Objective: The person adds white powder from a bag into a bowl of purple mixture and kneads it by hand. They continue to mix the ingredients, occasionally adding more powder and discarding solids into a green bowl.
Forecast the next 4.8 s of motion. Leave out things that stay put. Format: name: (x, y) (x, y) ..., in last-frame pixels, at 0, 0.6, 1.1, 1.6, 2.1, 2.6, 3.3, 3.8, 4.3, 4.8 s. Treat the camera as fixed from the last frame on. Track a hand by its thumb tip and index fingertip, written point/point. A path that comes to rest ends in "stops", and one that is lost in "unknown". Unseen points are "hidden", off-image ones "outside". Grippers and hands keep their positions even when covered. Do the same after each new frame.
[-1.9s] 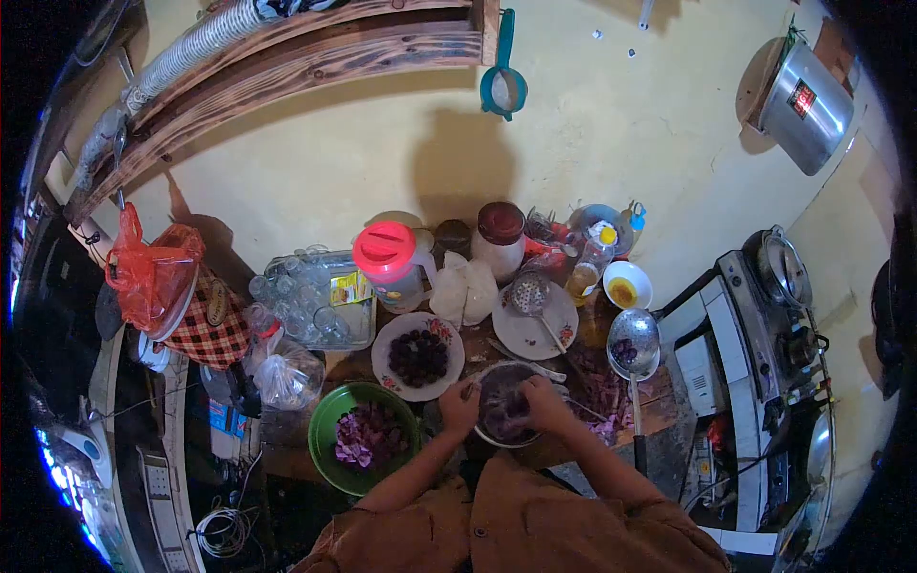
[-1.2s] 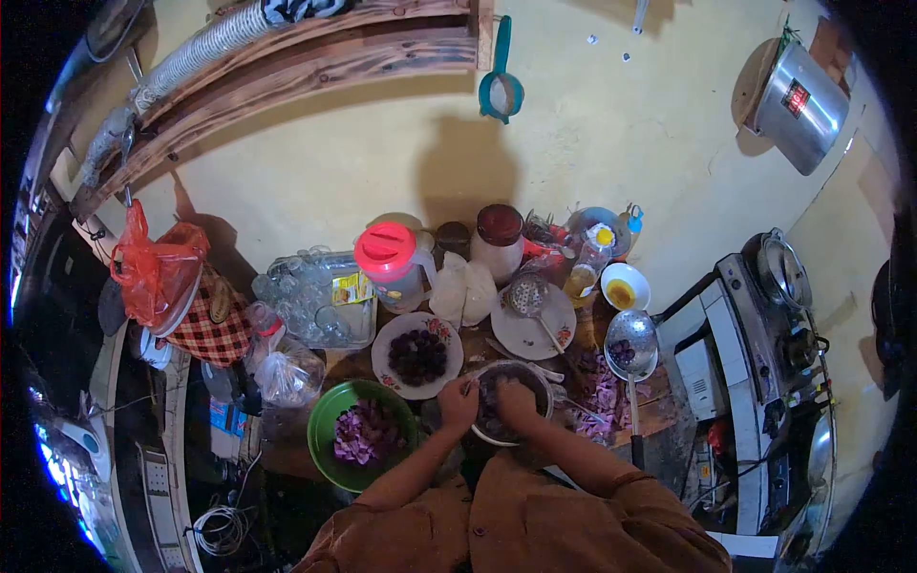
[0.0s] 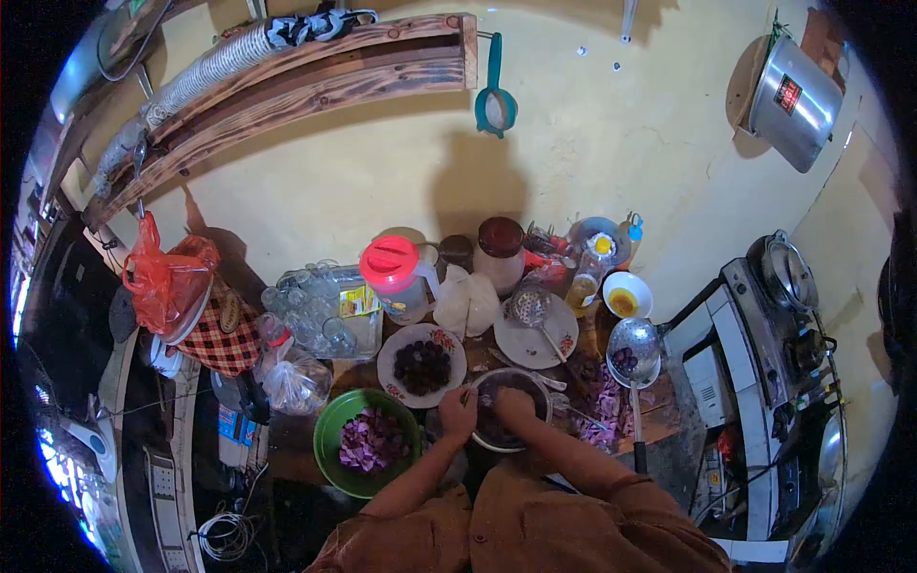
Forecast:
purple dough: (497, 417) (505, 412) (496, 406) (502, 397) (503, 406) (503, 416) (501, 411) (504, 410) (503, 404) (496, 404)
right hand: (501, 403)/(503, 400) (505, 399)/(522, 395) (490, 426)/(503, 395) (496, 407)/(504, 376) (494, 425)/(512, 398) (504, 419)/(511, 408) (503, 424)/(509, 394) (505, 409)/(511, 394) (508, 414)/(515, 383) (498, 403)/(502, 389)

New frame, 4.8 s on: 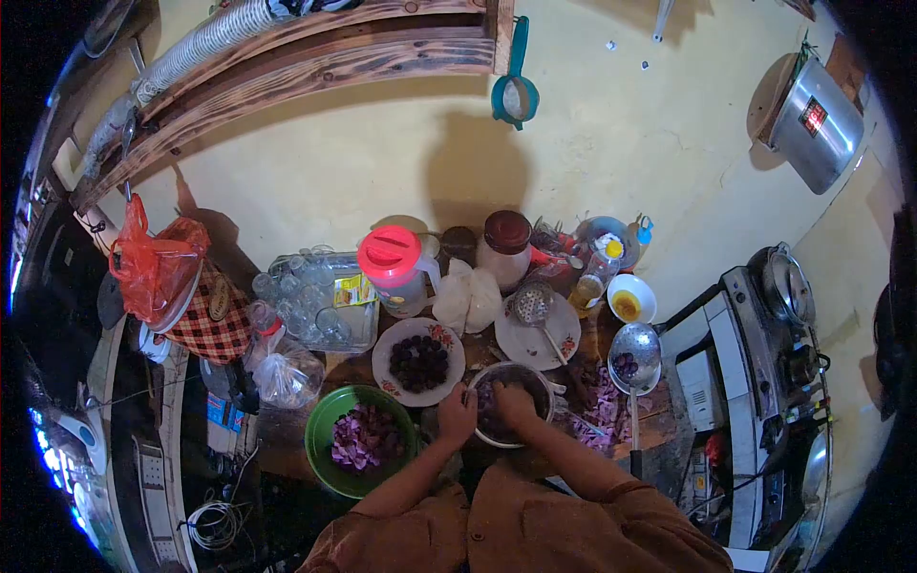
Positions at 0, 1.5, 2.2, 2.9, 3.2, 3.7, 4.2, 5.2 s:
right hand: (496, 405)/(501, 391) (502, 422)/(516, 371) (501, 406)/(505, 389) (508, 407)/(519, 378) (484, 404)/(501, 388) (498, 391)/(514, 371) (490, 418)/(495, 385) (487, 417)/(501, 376)

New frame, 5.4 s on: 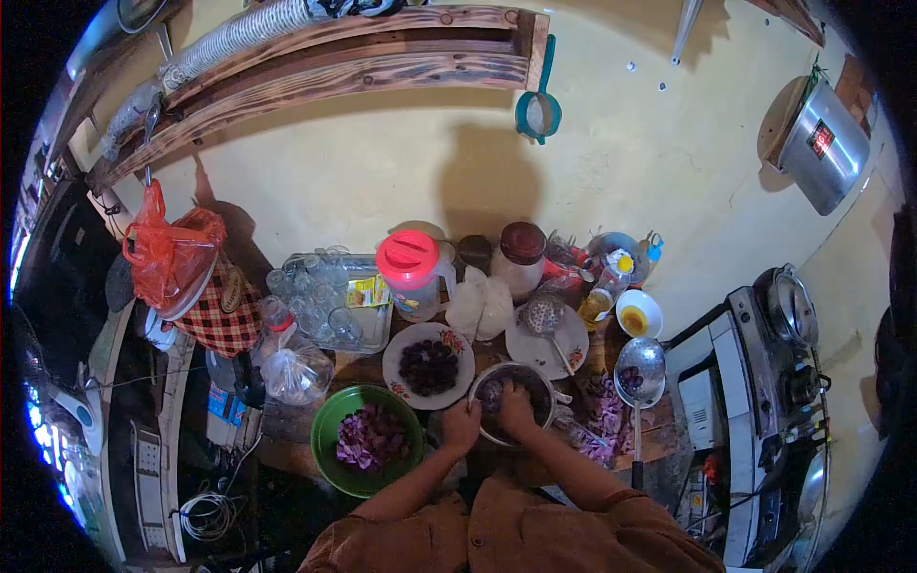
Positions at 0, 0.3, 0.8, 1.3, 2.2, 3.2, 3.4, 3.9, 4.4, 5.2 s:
purple dough: (496, 395) (499, 396) (507, 410) (502, 410) (498, 409) (504, 414) (502, 412) (508, 403) (500, 414) (521, 419)
right hand: (491, 413)/(510, 383) (503, 398)/(512, 380) (507, 409)/(526, 373) (494, 416)/(506, 382) (496, 410)/(505, 391) (493, 422)/(508, 392) (493, 425)/(509, 397) (521, 405)/(524, 381) (489, 434)/(499, 398) (519, 435)/(521, 408)

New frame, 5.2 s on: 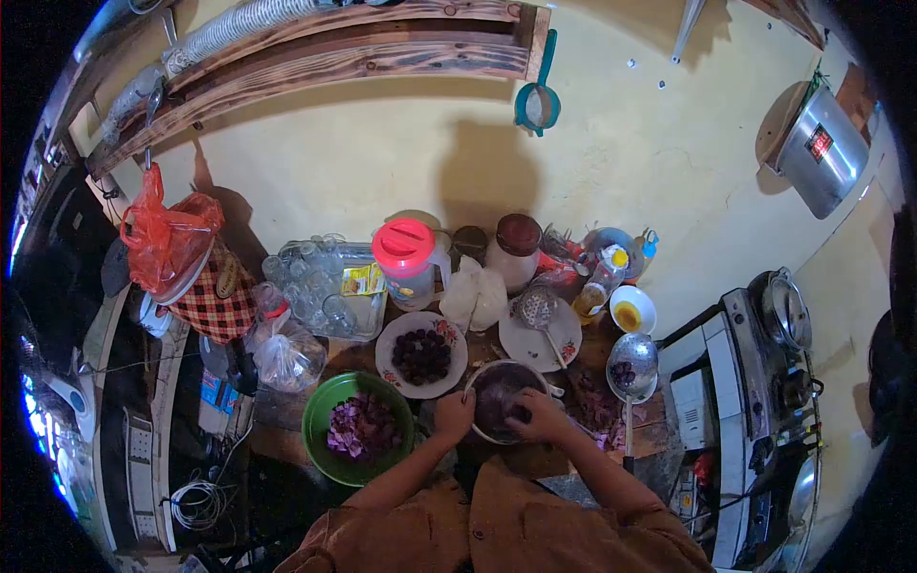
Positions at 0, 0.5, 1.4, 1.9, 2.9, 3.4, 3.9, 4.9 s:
purple dough: (513, 410) (493, 402) (502, 400) (500, 399) (499, 405) (502, 401) (504, 398) (498, 402)
right hand: (511, 426)/(513, 398) (483, 414)/(500, 388) (501, 408)/(506, 382) (498, 420)/(493, 397) (507, 421)/(494, 390) (503, 404)/(509, 386) (507, 418)/(515, 383) (491, 417)/(508, 385)

